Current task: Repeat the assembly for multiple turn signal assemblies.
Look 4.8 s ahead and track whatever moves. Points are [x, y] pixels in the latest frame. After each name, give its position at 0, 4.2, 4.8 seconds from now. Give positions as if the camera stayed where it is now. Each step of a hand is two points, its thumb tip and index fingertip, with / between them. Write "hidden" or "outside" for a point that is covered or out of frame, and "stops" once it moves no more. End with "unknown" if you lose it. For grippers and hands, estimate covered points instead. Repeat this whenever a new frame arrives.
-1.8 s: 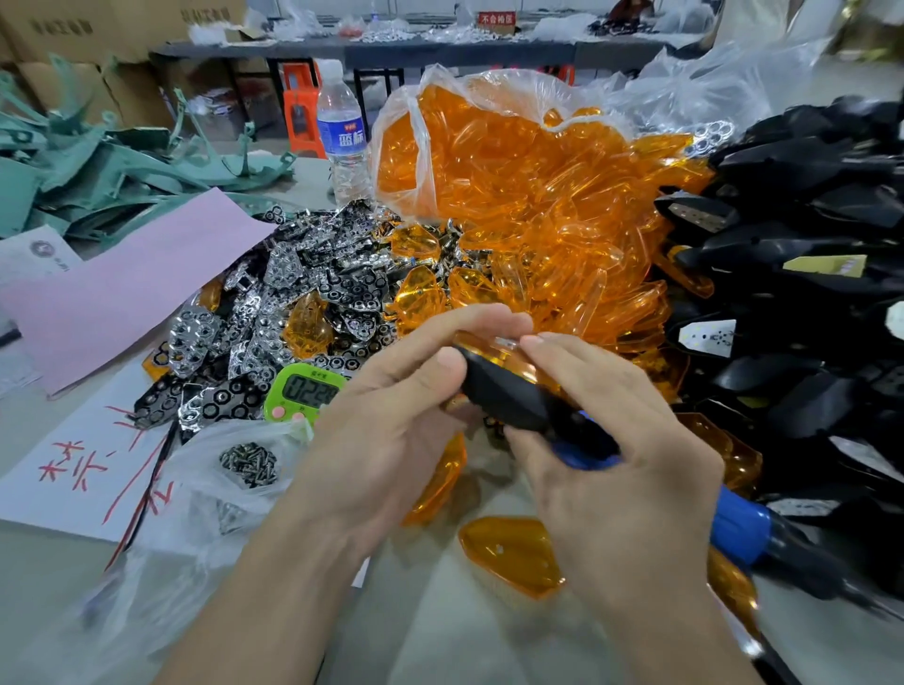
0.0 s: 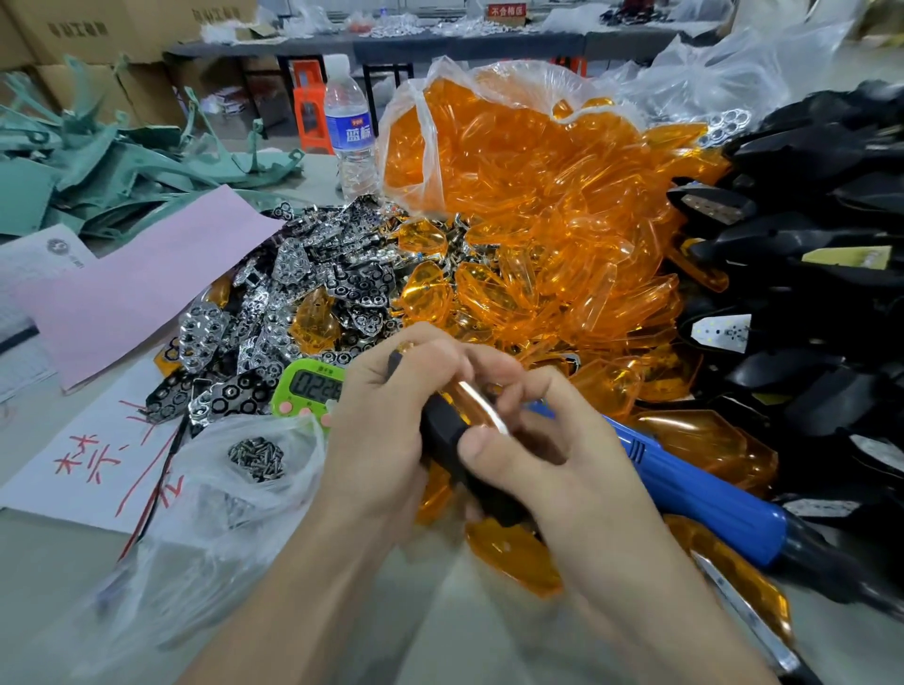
black turn signal with amber lens and cable: [452, 428] [513, 434] [492, 367]
left hand: [469, 368]/[472, 388] [532, 379]/[548, 343] [475, 362]/[499, 333]
right hand: [520, 496]/[539, 465] [520, 386]/[519, 374] [486, 416]/[519, 366]

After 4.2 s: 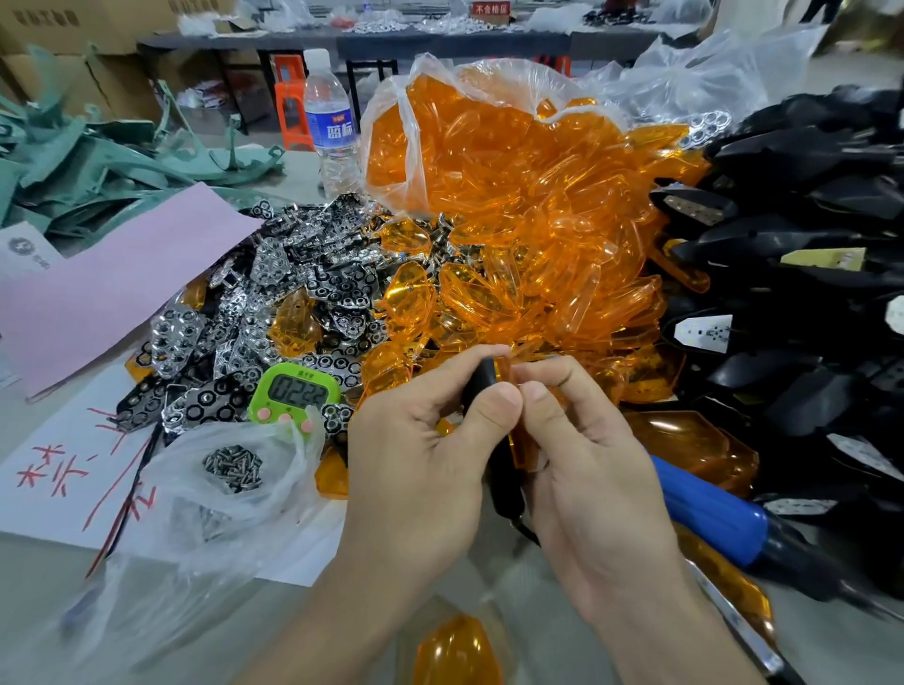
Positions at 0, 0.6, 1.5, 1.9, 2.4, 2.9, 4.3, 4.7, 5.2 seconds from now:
black turn signal with amber lens and cable: [497, 441] [475, 372] [365, 338] [184, 336] [188, 338] [184, 336] [431, 396] [449, 402] [397, 381]
blue electric screwdriver: [713, 517] [713, 517] [713, 517] [713, 517] [713, 517] [713, 517] [713, 517] [713, 517] [586, 450]
left hand: [516, 384]/[531, 348] [457, 367]/[482, 337] [337, 291]/[381, 308] [161, 288]/[210, 278] [172, 293]/[225, 282] [174, 284]/[237, 279] [408, 335]/[469, 354] [430, 347]/[443, 404] [385, 331]/[440, 349]
right hand: [504, 390]/[502, 379] [469, 422]/[502, 371] [433, 353]/[417, 362] [236, 447]/[259, 455] [255, 449]/[261, 454] [241, 401]/[257, 404] [464, 387]/[472, 379] [450, 405]/[469, 392] [554, 440]/[566, 394]

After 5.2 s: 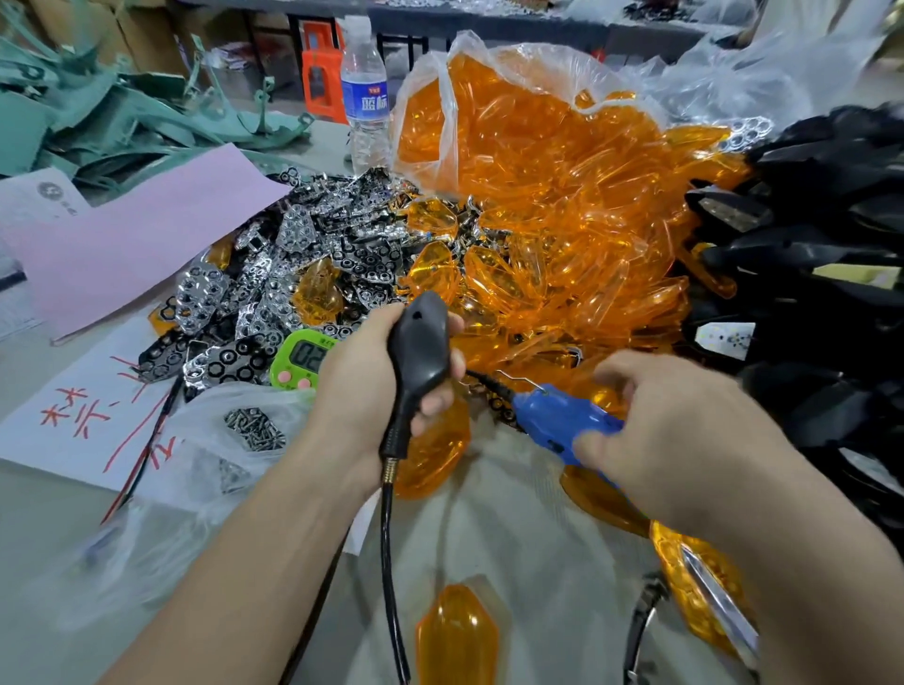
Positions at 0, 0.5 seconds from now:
black turn signal with amber lens and cable: [420, 356] [329, 320]
blue electric screwdriver: [600, 441] [615, 465]
left hand: [412, 305]/[465, 329] [327, 279]/[374, 286]
right hand: [569, 428]/[583, 385] [624, 492]/[605, 422]

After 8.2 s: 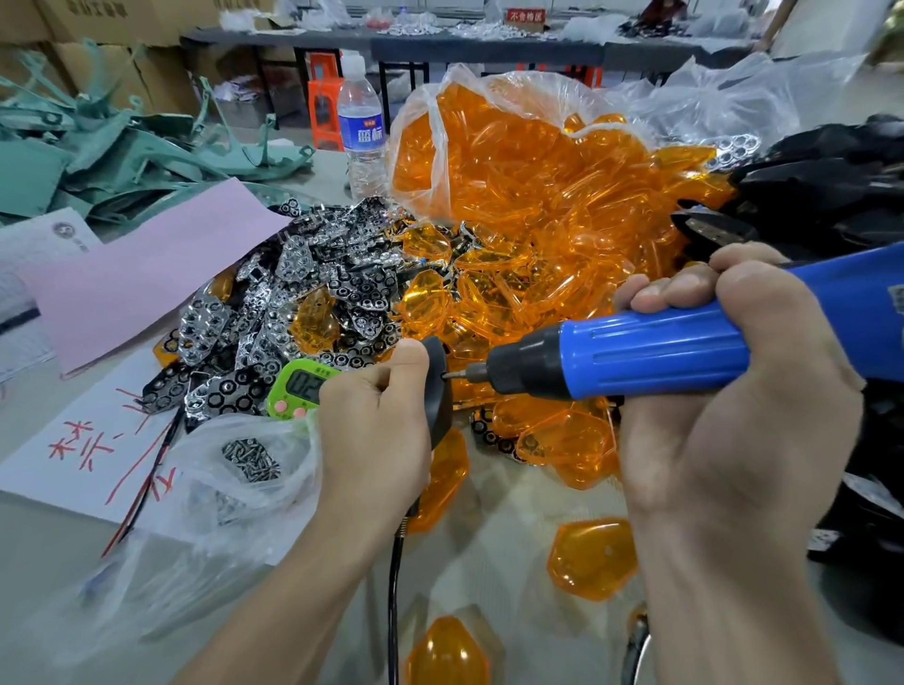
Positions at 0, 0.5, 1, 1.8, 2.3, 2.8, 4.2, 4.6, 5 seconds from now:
black turn signal with amber lens and cable: [436, 393] [426, 386] [414, 378] [307, 353] [438, 375] [606, 315] [658, 516] stops
blue electric screwdriver: hidden hidden [656, 364] [473, 468] [480, 459] stops

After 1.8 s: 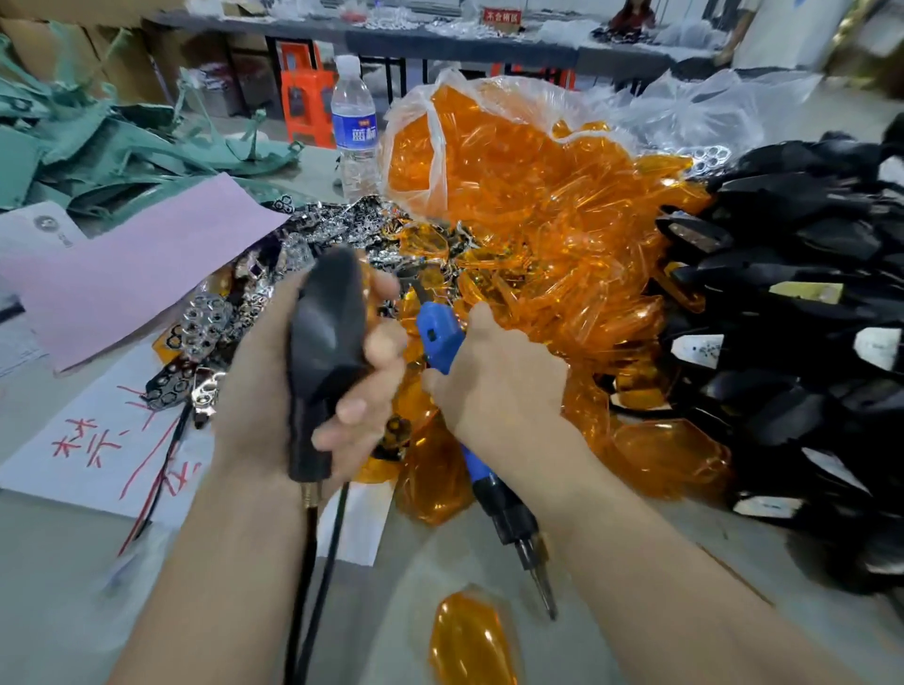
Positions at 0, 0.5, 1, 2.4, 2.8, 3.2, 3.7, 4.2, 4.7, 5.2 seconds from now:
black turn signal with amber lens and cable: [328, 346] [448, 368] [608, 314] [666, 503] stops
left hand: [335, 264]/[407, 280] [416, 311]/[470, 341] [461, 330]/[490, 326] [368, 337]/[361, 287] [333, 345]/[329, 286] [444, 286]/[468, 258] [490, 299]/[497, 286] [536, 332]/[552, 314] [586, 346]/[608, 334] [562, 348]/[579, 344]
right hand: [432, 358]/[474, 335] [421, 425]/[448, 374] [577, 318]/[555, 309] [526, 361]/[504, 342] [516, 383]/[480, 359] [568, 309]/[532, 298] [658, 344]/[648, 304] [708, 343]/[691, 329] [698, 374]/[696, 366] [635, 315]/[644, 303]

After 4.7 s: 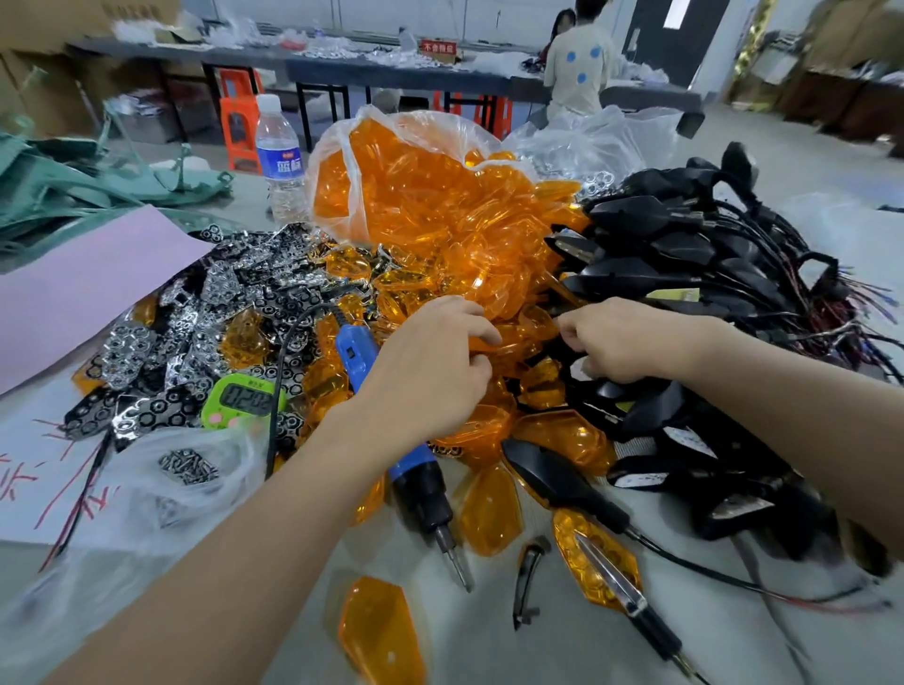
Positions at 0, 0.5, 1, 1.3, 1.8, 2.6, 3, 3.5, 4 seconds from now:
amber plastic lens: hidden hidden hidden hidden [329, 303] [326, 323] [386, 333] [371, 355] [418, 391]
chrome trim strip: hidden hidden hidden hidden hidden [395, 198] [424, 334] [423, 344] [430, 352]
left hand: [478, 347]/[498, 336] [459, 351]/[476, 347] [447, 346]/[469, 342] [441, 346]/[463, 338] [349, 303]/[335, 273] [324, 328]/[325, 295] [390, 363]/[380, 340] [352, 337]/[371, 343] [404, 397]/[412, 404]
right hand: [586, 367]/[580, 359] [529, 320]/[534, 309] [530, 286]/[529, 284] [546, 291]/[534, 286] [409, 268]/[405, 273] [401, 218]/[390, 207] [423, 355]/[406, 343] [445, 366]/[421, 350] [457, 366]/[442, 337]

